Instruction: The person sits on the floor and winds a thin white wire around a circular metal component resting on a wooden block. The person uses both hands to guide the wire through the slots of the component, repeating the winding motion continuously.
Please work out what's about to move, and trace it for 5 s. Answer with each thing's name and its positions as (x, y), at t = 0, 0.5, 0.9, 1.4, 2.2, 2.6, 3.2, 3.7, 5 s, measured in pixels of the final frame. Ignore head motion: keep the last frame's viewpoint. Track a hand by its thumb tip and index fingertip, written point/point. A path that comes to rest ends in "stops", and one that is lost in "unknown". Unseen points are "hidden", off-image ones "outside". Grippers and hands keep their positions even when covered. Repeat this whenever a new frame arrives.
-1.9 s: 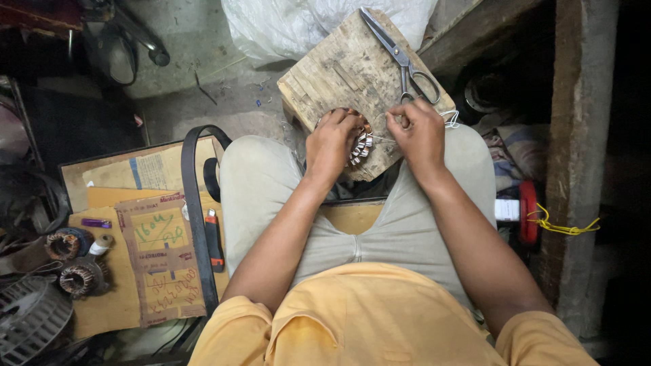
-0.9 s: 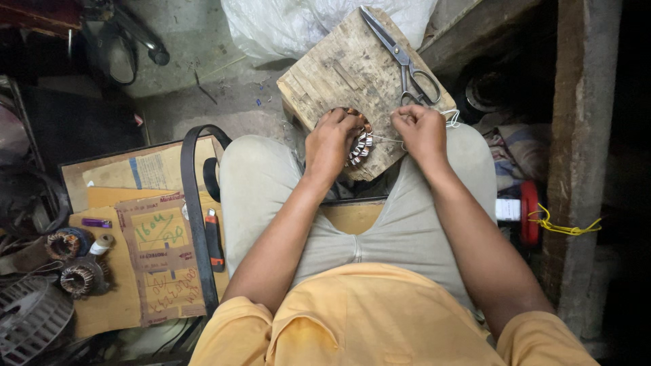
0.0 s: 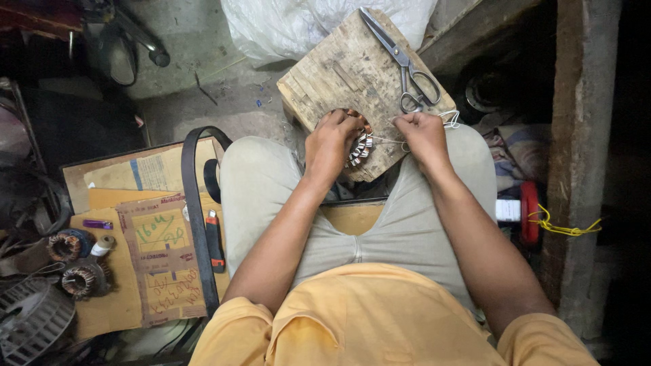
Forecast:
thin white string: (395, 142) (390, 136) (391, 134) (399, 127) (332, 125) (459, 150) (439, 154) (430, 142) (400, 141)
left hand: (354, 135)/(362, 123) (354, 139)/(365, 131) (364, 130)/(364, 125) (375, 137)/(373, 112) (288, 111)/(296, 113) (370, 143)/(373, 124) (377, 140)/(386, 133) (379, 158)/(385, 144) (357, 133)/(362, 125)
right hand: (396, 121)/(396, 123) (381, 133)/(382, 135) (374, 134)/(378, 127) (407, 125)/(394, 135) (370, 143)/(359, 138) (534, 134)/(515, 163) (531, 122)/(535, 112) (405, 110)/(397, 114) (389, 121)/(391, 114)

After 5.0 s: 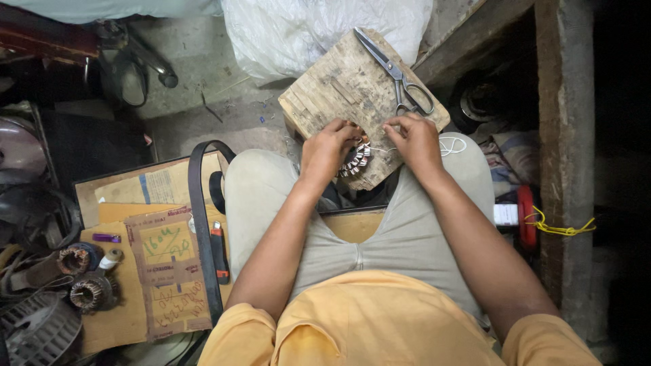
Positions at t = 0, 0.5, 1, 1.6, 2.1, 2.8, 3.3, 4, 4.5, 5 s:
thin white string: (397, 148) (395, 150) (393, 152) (395, 150) (374, 148) (354, 143) (376, 183) (444, 122) (430, 140) (398, 138)
left hand: (353, 142)/(358, 134) (352, 147)/(358, 133) (355, 146)/(360, 137) (355, 146)/(360, 138) (340, 121)/(343, 108) (340, 124)/(349, 122) (350, 224)/(374, 215) (367, 143)/(375, 134) (396, 155)/(398, 150) (356, 125)/(353, 104)
right hand: (385, 129)/(387, 123) (384, 130)/(386, 124) (380, 134)/(383, 132) (376, 143)/(380, 139) (384, 139)/(377, 148) (487, 130)/(497, 95) (366, 177)/(359, 158) (506, 105)/(496, 104) (468, 97)/(482, 75) (400, 113)/(397, 113)

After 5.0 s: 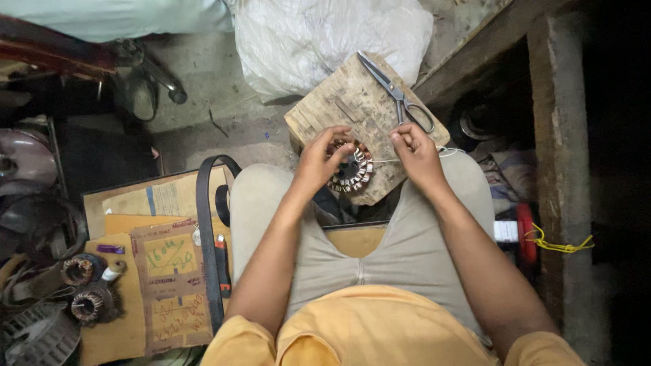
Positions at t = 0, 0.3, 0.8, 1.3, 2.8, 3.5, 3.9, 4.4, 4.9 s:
thin white string: (392, 161) (389, 161) (386, 162) (389, 162) (388, 161) (390, 151) (456, 219) (338, 150) (421, 198)
left hand: (352, 148)/(349, 128) (362, 153)/(357, 130) (355, 146)/(360, 143) (351, 144)/(352, 139) (350, 164)/(359, 152) (334, 143)/(325, 134) (372, 174)/(375, 159) (282, 147)/(289, 151) (481, 265)/(519, 244)
right hand: (394, 137)/(391, 137) (385, 139)/(383, 139) (375, 147)/(375, 139) (386, 144)/(387, 138) (380, 151)/(382, 151) (358, 168)/(342, 167) (586, 214)/(559, 202) (421, 146)/(413, 132) (436, 141)/(435, 137)

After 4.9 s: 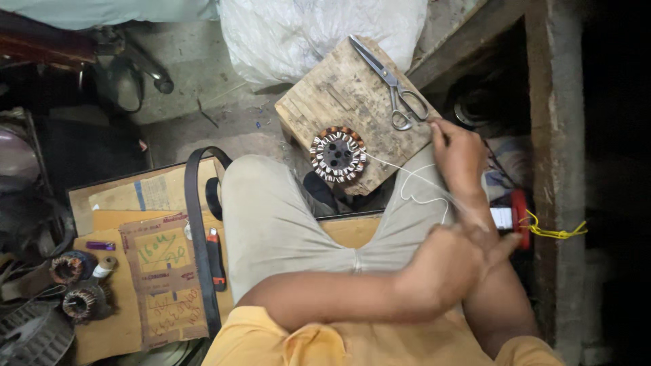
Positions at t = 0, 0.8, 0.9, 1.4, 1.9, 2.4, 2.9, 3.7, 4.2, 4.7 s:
thin white string: (417, 185) (384, 208) (383, 208) (386, 209) (385, 209) (385, 209) (384, 210) (373, 203) (429, 200) (304, 133)
left hand: (478, 253)/(517, 231) (358, 141)/(356, 135) (358, 145)/(357, 135) (350, 137)/(351, 131) (349, 143)/(349, 135) (348, 142)/(350, 134) (350, 145)/(350, 136) (326, 136)/(326, 123) (337, 129)/(341, 123) (266, 103)/(283, 100)
right hand: (433, 125)/(432, 121) (366, 149)/(364, 140) (369, 142)/(367, 134) (385, 129)/(388, 125) (379, 128)/(384, 127) (380, 126)/(384, 125) (375, 135)/(380, 141) (352, 167)/(342, 171) (488, 219)/(482, 200) (366, 167)/(374, 154)

